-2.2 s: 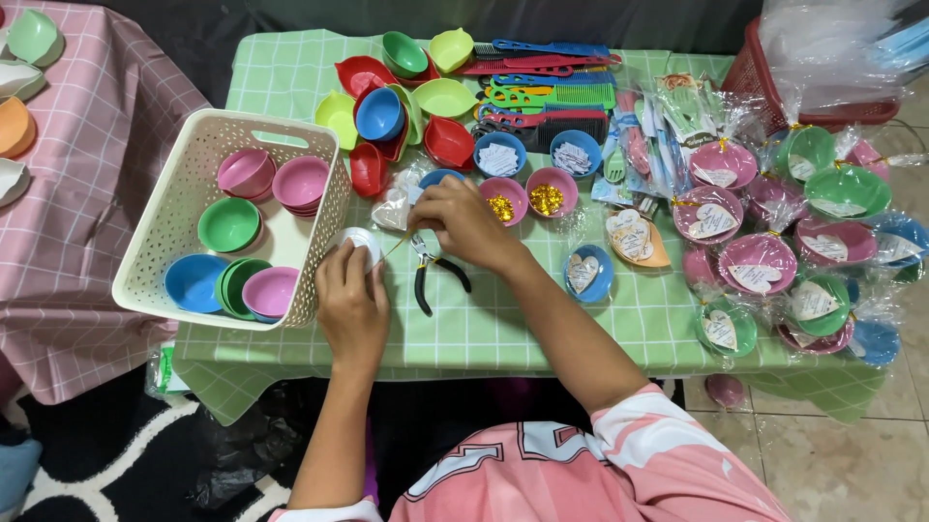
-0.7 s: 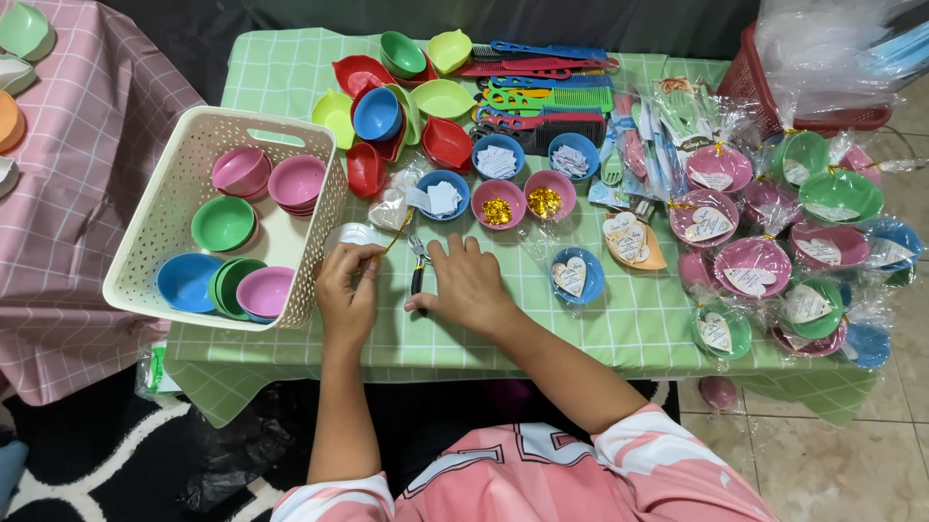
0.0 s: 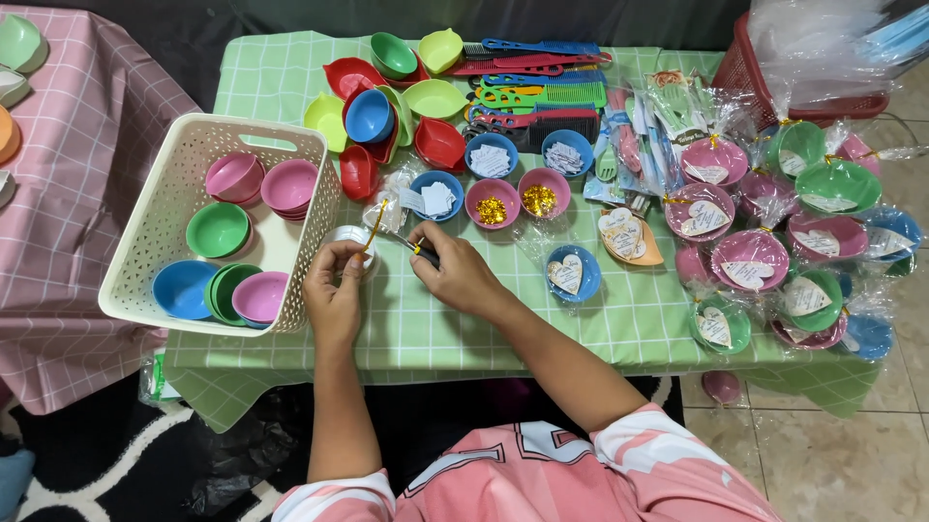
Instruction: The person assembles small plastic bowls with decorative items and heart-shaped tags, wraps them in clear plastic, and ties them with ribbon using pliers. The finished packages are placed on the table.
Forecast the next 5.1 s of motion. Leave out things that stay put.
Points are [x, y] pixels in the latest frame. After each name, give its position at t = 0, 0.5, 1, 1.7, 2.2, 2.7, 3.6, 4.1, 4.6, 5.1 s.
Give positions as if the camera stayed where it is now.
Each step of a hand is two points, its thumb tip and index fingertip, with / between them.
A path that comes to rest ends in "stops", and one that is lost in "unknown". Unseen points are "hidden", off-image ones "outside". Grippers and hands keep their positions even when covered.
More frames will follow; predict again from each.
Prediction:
black-handled pliers: [418, 249] [409, 259] [406, 253] [407, 257] [406, 265] [386, 257] [381, 255] [418, 245] [414, 255] [425, 259]
gold twist tie: [374, 228] [375, 226] [383, 227] [389, 236] [388, 238] [385, 232] [385, 229] [360, 250] hidden hidden
left hand: [359, 255]/[365, 251] [361, 253]/[366, 249] [365, 254]/[371, 250] [377, 251]/[376, 251] [374, 254]/[376, 257] [377, 258]/[376, 261] [374, 259]/[379, 261] [360, 247]/[370, 246] [394, 235]/[397, 234] [387, 248]/[396, 248]
right hand: [418, 265]/[410, 246] [404, 265]/[396, 250] [395, 255]/[394, 252] [392, 262]/[407, 258] [392, 264]/[406, 277] [388, 258]/[405, 285] [387, 259]/[399, 287] [401, 245]/[411, 256] [395, 257]/[411, 258] [418, 270]/[434, 252]

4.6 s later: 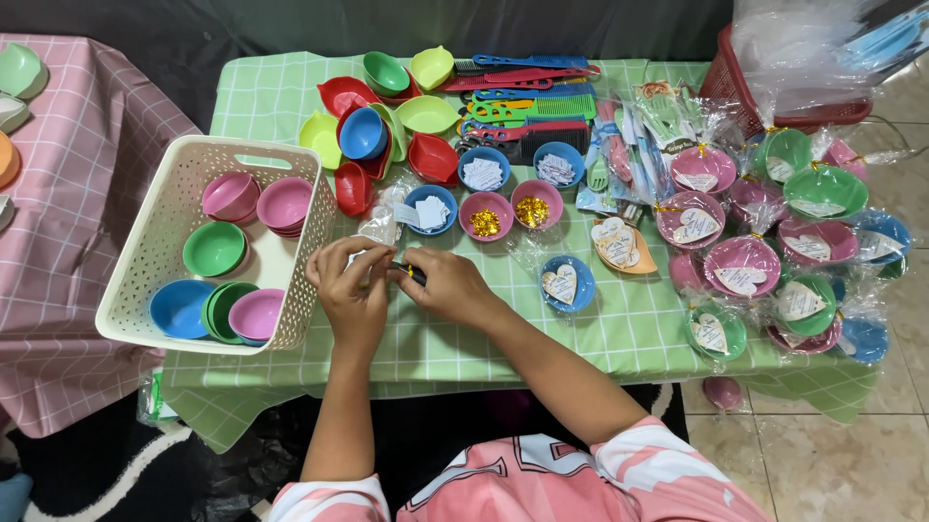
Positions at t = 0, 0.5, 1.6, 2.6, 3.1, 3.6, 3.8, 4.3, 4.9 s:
blue bowl with heart tag in clear bag: [566, 284] [566, 284] [572, 291] [550, 193] [522, 207] [505, 226] [511, 217] stops
left hand: [390, 253]/[393, 252] [384, 266]/[392, 265] [418, 285]/[430, 274] [540, 170]/[545, 160] [517, 176]/[515, 170] [510, 171]/[507, 170] [523, 178]/[507, 159] [521, 178]/[517, 175] [521, 179]/[524, 181]
right hand: [392, 274]/[408, 274] [415, 286]/[431, 267] [546, 319]/[574, 260] [569, 160]/[549, 153] [533, 178]/[516, 165] [512, 195]/[498, 195] [530, 184]/[510, 185] [536, 181]/[519, 185] [524, 191]/[522, 201]

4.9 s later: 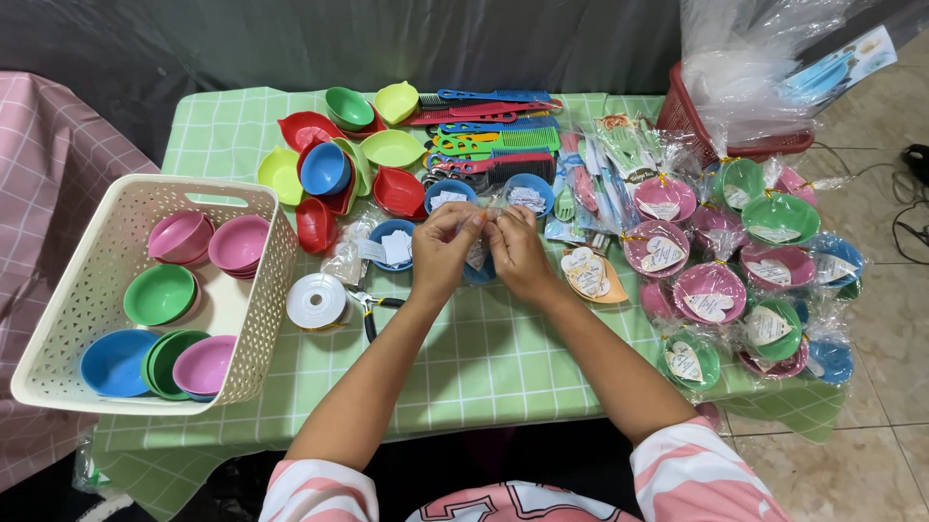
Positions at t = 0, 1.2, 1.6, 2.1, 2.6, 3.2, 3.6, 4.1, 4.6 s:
gold twist tie: hidden [488, 200] [487, 203] [487, 206] [463, 210] [486, 205] [473, 222] [455, 244] [456, 246]
left hand: [483, 213]/[487, 215] [490, 214]/[488, 205] [491, 220]/[490, 212] [487, 220]/[491, 214] [471, 204]/[467, 196] [486, 222]/[488, 214] [486, 222]/[484, 213] [485, 222]/[486, 212] [484, 226]/[493, 214]

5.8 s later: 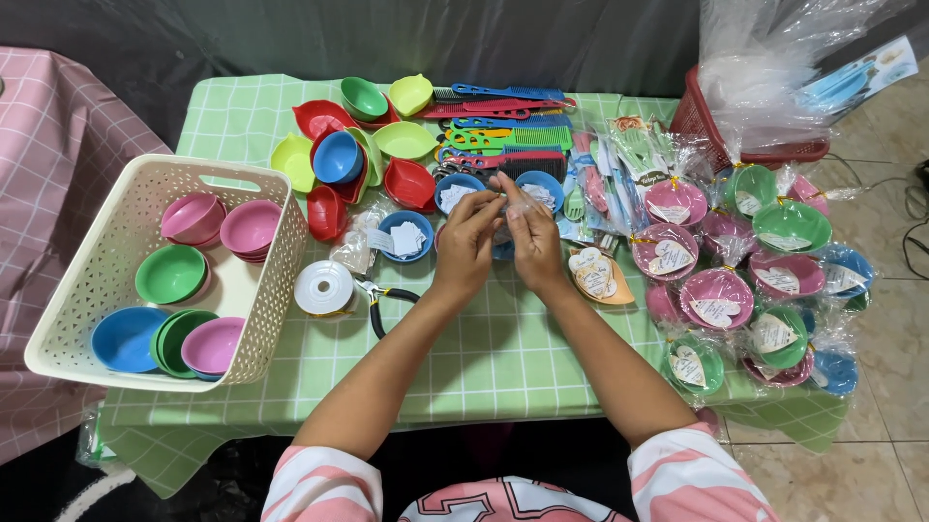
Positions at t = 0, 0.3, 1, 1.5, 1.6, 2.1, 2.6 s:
left hand: [498, 217]/[506, 196] [494, 216]/[509, 209] [490, 212]/[495, 203] [497, 219]/[505, 210] [495, 219]/[503, 210] [508, 226]/[513, 220] [500, 218]/[502, 215]
right hand: [512, 208]/[500, 173] [508, 214]/[498, 170] [504, 214]/[507, 207] [503, 210]/[507, 212] [501, 211]/[512, 197] [500, 222]/[519, 169] [511, 209]/[505, 204]

